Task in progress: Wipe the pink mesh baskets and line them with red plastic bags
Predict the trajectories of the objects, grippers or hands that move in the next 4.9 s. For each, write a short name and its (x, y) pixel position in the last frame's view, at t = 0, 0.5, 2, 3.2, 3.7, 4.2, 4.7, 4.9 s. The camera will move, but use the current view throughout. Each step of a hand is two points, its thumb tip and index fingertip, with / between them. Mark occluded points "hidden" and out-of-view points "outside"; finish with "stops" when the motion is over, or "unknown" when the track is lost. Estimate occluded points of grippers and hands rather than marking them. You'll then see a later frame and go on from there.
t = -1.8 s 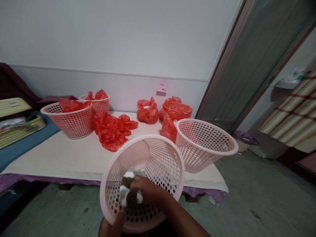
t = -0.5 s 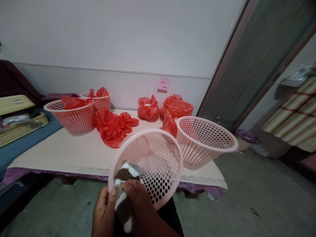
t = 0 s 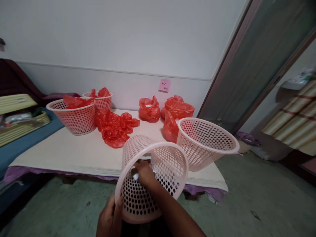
pink mesh basket: (150, 176) (145, 171) (144, 166) (143, 174) (143, 175) (141, 172) (141, 166) (143, 168)
brown and white striped cloth: (138, 169) (136, 198) (127, 198) (126, 177) (132, 169) (129, 170) (125, 195) (124, 193)
left hand: (121, 197)/(123, 194) (109, 180)/(112, 183) (108, 175)/(111, 178) (104, 185)/(107, 196) (109, 186)/(113, 193) (107, 177)/(110, 185) (105, 166)/(105, 177) (106, 165)/(104, 177)
right hand: (136, 172)/(134, 168) (132, 222)/(134, 214) (129, 212)/(129, 211) (128, 180)/(126, 177) (135, 172)/(132, 164) (127, 172)/(127, 171) (130, 204)/(126, 199) (127, 201)/(126, 194)

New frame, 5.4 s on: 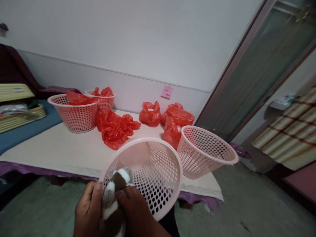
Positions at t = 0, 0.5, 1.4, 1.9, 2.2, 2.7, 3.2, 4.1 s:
pink mesh basket: (142, 176) (145, 186) (142, 181) (145, 188) (145, 185) (144, 177) (144, 178) (144, 173)
brown and white striped cloth: (114, 196) (125, 184) (113, 203) (126, 181) (128, 201) (123, 208) (122, 196) (133, 206)
left hand: (100, 182)/(100, 194) (109, 184)/(109, 194) (102, 192)/(102, 198) (110, 195)/(109, 205) (110, 185)/(110, 193) (108, 171)/(104, 183) (109, 188)/(108, 198) (111, 168)/(107, 179)
right hand: (115, 207)/(114, 197) (130, 189)/(128, 186) (107, 219)/(108, 198) (130, 177)/(127, 173) (135, 208)/(133, 204) (126, 217)/(124, 209) (125, 201)/(125, 195) (140, 213)/(139, 206)

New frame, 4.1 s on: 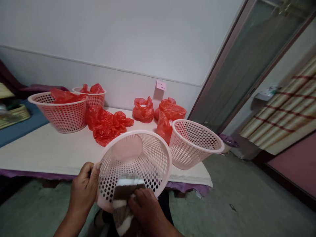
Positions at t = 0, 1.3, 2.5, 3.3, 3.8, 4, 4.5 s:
pink mesh basket: (134, 167) (136, 169) (137, 170) (139, 175) (139, 178) stops
brown and white striped cloth: (125, 199) (119, 203) (129, 197) (125, 182) (127, 175) (135, 169) (138, 186)
left hand: (99, 164)/(96, 176) (99, 173)/(98, 180) (105, 169)/(102, 176) (113, 184)/(110, 193) (111, 184)/(108, 188) (106, 182)/(104, 186) (109, 178)/(106, 184)
right hand: (132, 205)/(130, 199) (122, 216)/(123, 212) (133, 204)/(132, 198) (129, 181)/(129, 179) (130, 173)/(130, 172) (139, 166)/(138, 164) (142, 191)/(140, 192)

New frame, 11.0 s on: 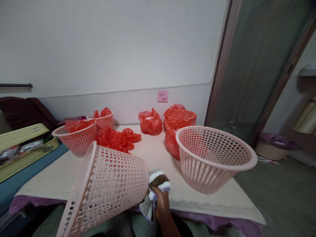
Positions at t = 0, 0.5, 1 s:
pink mesh basket: hidden (102, 181) (110, 176)
brown and white striped cloth: (155, 191) (114, 167) (136, 156)
right hand: (153, 186)/(156, 178) (109, 185)/(113, 164) (139, 160)/(135, 153)

